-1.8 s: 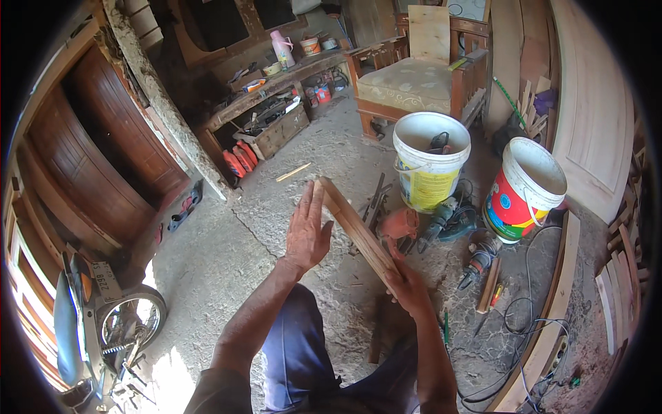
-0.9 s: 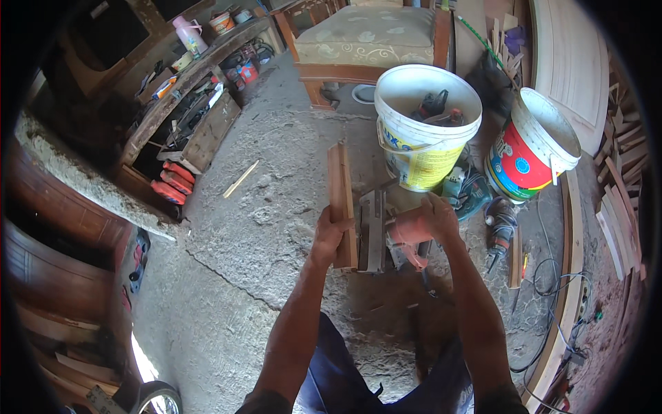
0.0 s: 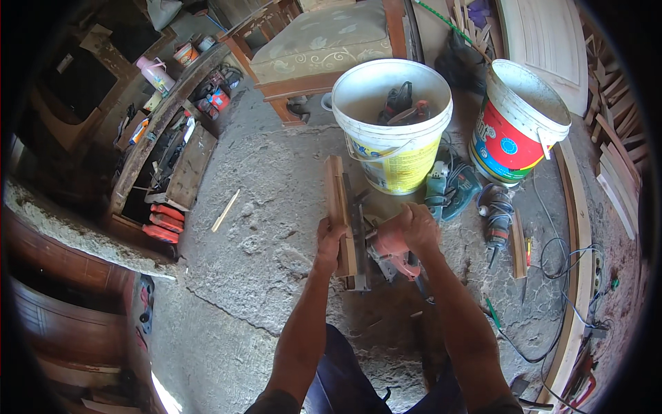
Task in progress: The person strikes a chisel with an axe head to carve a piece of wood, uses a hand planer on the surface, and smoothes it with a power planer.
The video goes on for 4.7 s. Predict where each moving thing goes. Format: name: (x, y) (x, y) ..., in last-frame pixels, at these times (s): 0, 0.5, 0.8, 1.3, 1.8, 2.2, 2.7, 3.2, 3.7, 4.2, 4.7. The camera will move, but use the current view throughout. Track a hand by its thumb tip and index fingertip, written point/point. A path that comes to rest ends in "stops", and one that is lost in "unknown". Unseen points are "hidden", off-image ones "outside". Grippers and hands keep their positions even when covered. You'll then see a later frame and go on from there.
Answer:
grooved wooden block: (338, 213) (341, 210) (344, 211) (342, 209) (342, 212) (343, 212) (342, 212) (342, 212) (303, 207) (301, 198) (321, 217)
left hand: (343, 227)/(339, 218) (350, 217)/(335, 210) (355, 217)/(337, 208) (344, 212)/(336, 210) (339, 215)/(338, 211) (341, 214)/(338, 212) (345, 215)/(336, 212) (340, 216)/(338, 211) (307, 211)/(302, 201) (306, 218)/(299, 207) (316, 222)/(313, 210)

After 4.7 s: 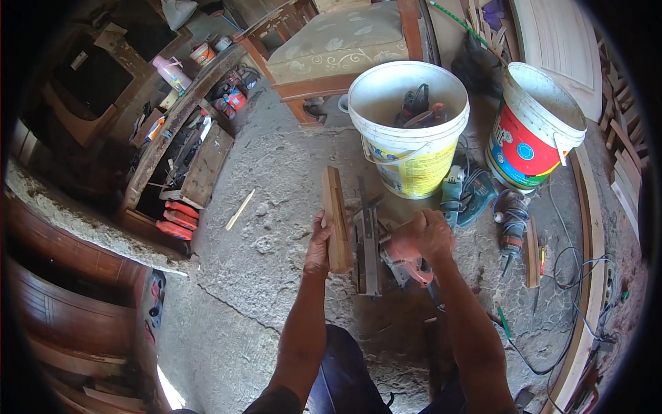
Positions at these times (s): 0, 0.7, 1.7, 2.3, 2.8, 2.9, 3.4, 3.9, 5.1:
grooved wooden block: (336, 219) (355, 208) (357, 207) (356, 208) (358, 205) (356, 206) (351, 214) (340, 220) (351, 221)
red power saw with metal guide fence: (396, 246) (397, 245) (398, 247) (398, 247) (399, 247) (397, 247) (396, 251) (395, 252) (390, 262)
left hand: (331, 224)/(328, 212) (356, 216)/(355, 208) (354, 209)/(353, 207) (356, 211)/(353, 209) (367, 210)/(354, 208) (370, 214)/(353, 208) (361, 225)/(352, 213) (350, 234)/(346, 223) (365, 236)/(344, 212)
right hand: (420, 214)/(421, 216) (420, 214)/(421, 215) (419, 214)/(420, 216) (419, 214)/(420, 216) (420, 215)/(421, 217) (419, 215)/(420, 217) (410, 226)/(412, 228) (401, 243)/(405, 242) (396, 260)/(408, 240)

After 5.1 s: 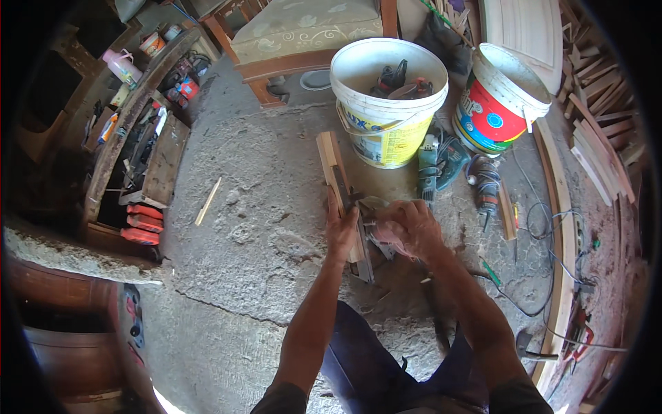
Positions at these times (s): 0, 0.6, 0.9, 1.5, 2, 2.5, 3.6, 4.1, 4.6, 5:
grooved wooden block: (339, 195) (339, 197) (327, 203) (329, 199) (331, 198) (334, 196) (332, 199) (331, 200) (311, 213) (291, 234)
red power saw with metal guide fence: (386, 230) (386, 232) (393, 226) (395, 224) (392, 228) (398, 220) (398, 216) (397, 217) (402, 216) (406, 208)
left hand: (357, 208)/(331, 186) (340, 202)/(341, 188) (326, 207)/(325, 191) (346, 211)/(328, 192) (343, 210)/(326, 190) (349, 210)/(336, 190) (339, 213)/(329, 194) (336, 211)/(330, 192) (300, 222)/(294, 207) (256, 238)/(264, 221)
right hand: (392, 228)/(400, 207) (392, 227)/(400, 210) (387, 229)/(393, 212) (386, 233)/(393, 214) (388, 231)/(391, 216) (356, 207)/(357, 198) (353, 207)/(359, 202) (355, 205)/(363, 202) (361, 203)/(362, 186) (325, 234)/(313, 203)

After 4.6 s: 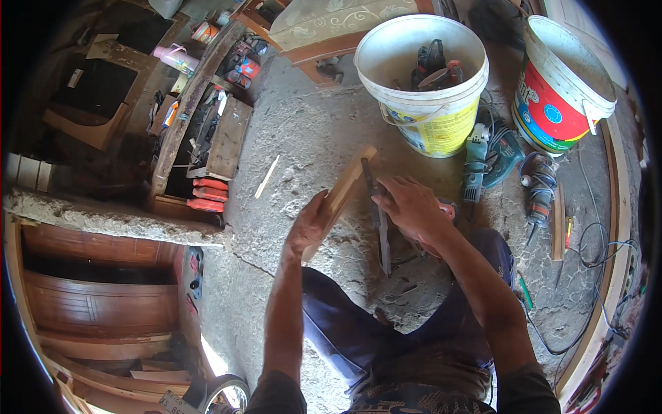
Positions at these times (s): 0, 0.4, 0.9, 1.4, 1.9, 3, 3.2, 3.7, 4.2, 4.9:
grooved wooden block: (338, 201) (305, 226) (336, 181) (365, 184) (369, 187) stops
left hand: (326, 210)/(324, 194) (270, 229)/(280, 213) (340, 198)/(339, 181) (365, 189)/(365, 175) (366, 197)/(367, 183) (363, 193)/(365, 185) (362, 193)/(365, 184) (363, 193)/(364, 180) (365, 190)/(367, 178) (367, 185)/(369, 178)
right hand: (376, 200)/(380, 181) (341, 226)/(329, 197) (355, 243)/(365, 217) (400, 180)/(403, 173) (394, 184)/(396, 178) (393, 182)/(395, 179) (393, 183)/(392, 173) stops

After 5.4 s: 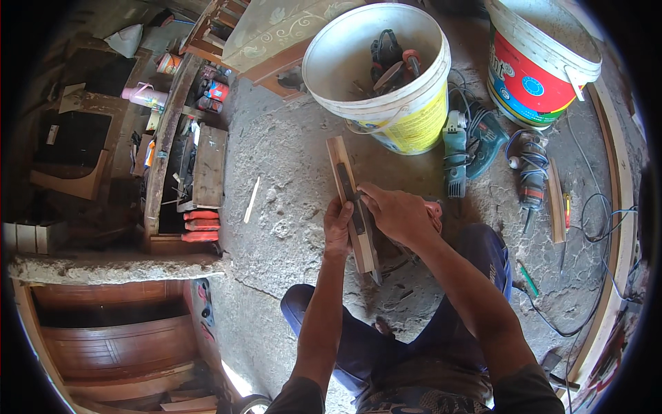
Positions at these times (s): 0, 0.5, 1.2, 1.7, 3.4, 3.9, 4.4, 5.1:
grooved wooden block: (349, 203) (351, 203) (350, 203) (344, 210) (327, 210) (333, 208) (345, 194) (350, 202)
red power saw with metal guide fence: (397, 229) (398, 228) (397, 228) (398, 228) (385, 231) (383, 229) (391, 225) (395, 229)
left hand: (349, 203)/(350, 192) (346, 199)/(351, 190) (349, 202)/(352, 190) (330, 205)/(346, 197) (310, 206)/(316, 195) (319, 198)/(329, 193) (339, 189)/(343, 183) (343, 195)/(348, 190)

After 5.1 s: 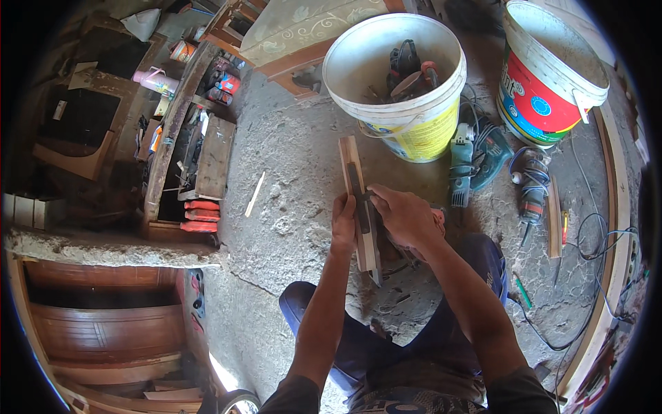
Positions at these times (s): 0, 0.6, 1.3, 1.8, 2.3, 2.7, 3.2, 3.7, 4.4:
grooved wooden block: (356, 203) (353, 210) (321, 207) (318, 220) (317, 206) (340, 216) (357, 210) (357, 196) (354, 196)
left hand: (350, 196)/(355, 191) (346, 202)/(353, 197) (311, 239)/(307, 210) (311, 209)/(301, 181) (311, 202)/(315, 198) (335, 207)/(339, 203) (356, 204)/(361, 196) (351, 183)/(362, 184) (349, 186)/(357, 175)
right hand: (378, 199)/(375, 189) (377, 200)/(376, 188) (368, 207)/(370, 164) (373, 238)/(378, 216) (372, 220)/(377, 201) (381, 205)/(381, 188) (381, 200)/(383, 191) (375, 197)/(381, 193) (373, 197)/(374, 194)

